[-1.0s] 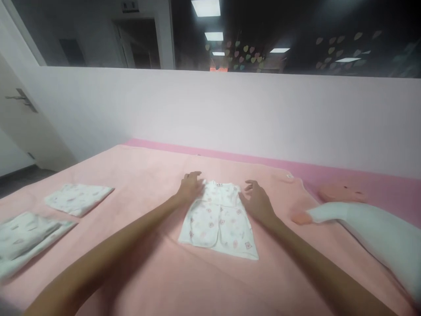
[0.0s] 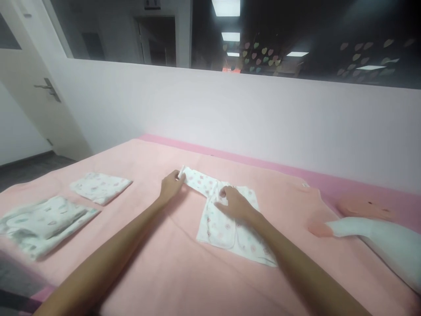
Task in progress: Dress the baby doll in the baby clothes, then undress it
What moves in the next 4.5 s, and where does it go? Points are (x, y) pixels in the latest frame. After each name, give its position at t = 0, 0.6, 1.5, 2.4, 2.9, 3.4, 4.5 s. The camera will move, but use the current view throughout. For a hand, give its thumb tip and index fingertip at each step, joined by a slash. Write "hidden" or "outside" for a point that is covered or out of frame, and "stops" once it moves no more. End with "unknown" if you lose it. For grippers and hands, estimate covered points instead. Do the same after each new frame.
white patterned baby shirt: (234, 224) (234, 219) (233, 219) (243, 223) (240, 226) (238, 220) (243, 217)
left hand: (185, 176)/(184, 180) (182, 179)/(180, 183) (199, 187)/(199, 180) (272, 191)/(267, 192) (271, 210)/(266, 195) (261, 190)/(259, 190) (246, 201)/(235, 198)
right hand: (218, 199)/(221, 195) (270, 188)/(272, 179) (275, 218)/(275, 214) (306, 247)/(321, 263) (282, 269)/(272, 236) (282, 266)/(271, 237) (259, 239)/(263, 247)

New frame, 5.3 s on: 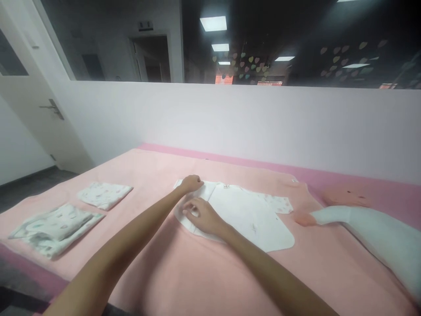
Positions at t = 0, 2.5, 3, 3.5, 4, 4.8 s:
white patterned baby shirt: (230, 211) (217, 218) (217, 218) (217, 218) (213, 219) (213, 217)
baby doll: (382, 235) (380, 231) (258, 213) (253, 215) (250, 213) (246, 214)
left hand: (202, 183)/(200, 184) (316, 211)/(306, 204) (227, 192)/(224, 186) (208, 194)/(209, 189) (217, 193)/(210, 188) (204, 182)/(204, 186)

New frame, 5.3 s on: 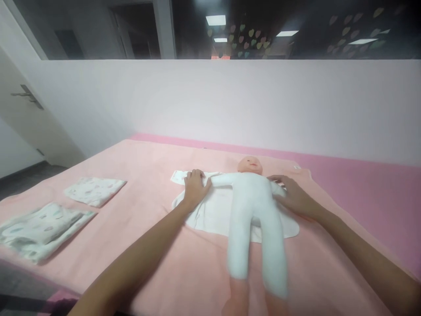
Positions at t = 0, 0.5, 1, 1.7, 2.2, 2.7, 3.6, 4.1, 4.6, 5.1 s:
white patterned baby shirt: (217, 211) (265, 219) (255, 218) (252, 217) (252, 217) (249, 214) (259, 217) (258, 219) stops
baby doll: (253, 206) (230, 199) (221, 200) (223, 197) (216, 195) (213, 190) (220, 190) (221, 190) (227, 197) (226, 194)
left hand: (208, 178)/(204, 179) (209, 174)/(208, 176) (186, 171)/(185, 169) (209, 175)/(212, 170) (255, 184)/(257, 179) (243, 179)/(244, 179) (257, 186)/(252, 182) (252, 183)/(253, 177) (241, 176)/(249, 175) (243, 176)/(250, 176)

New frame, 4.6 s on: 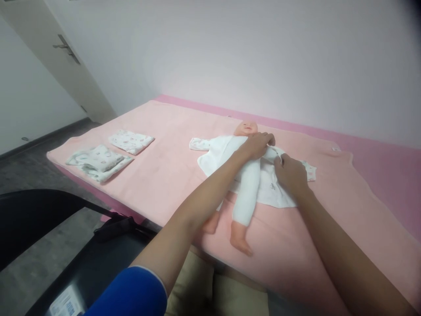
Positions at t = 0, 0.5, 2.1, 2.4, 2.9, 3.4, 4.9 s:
white patterned baby shirt: (270, 184) (269, 185) (271, 173) (273, 174) (275, 178) stops
right hand: (277, 159)/(279, 167) (267, 155)/(268, 160) (282, 184)/(291, 188) (281, 187)/(289, 193) (304, 188)/(309, 191) (298, 190)/(310, 185) (287, 169)/(289, 174)

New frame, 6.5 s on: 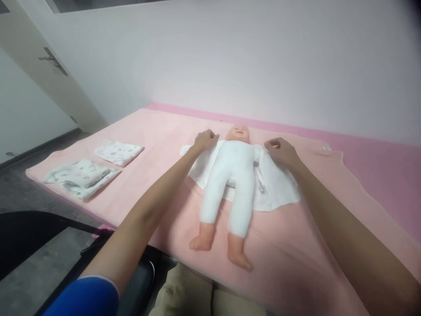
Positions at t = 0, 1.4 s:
left hand: (220, 136)/(216, 140) (192, 145)/(184, 149)
right hand: (266, 144)/(268, 145) (297, 168)/(303, 173)

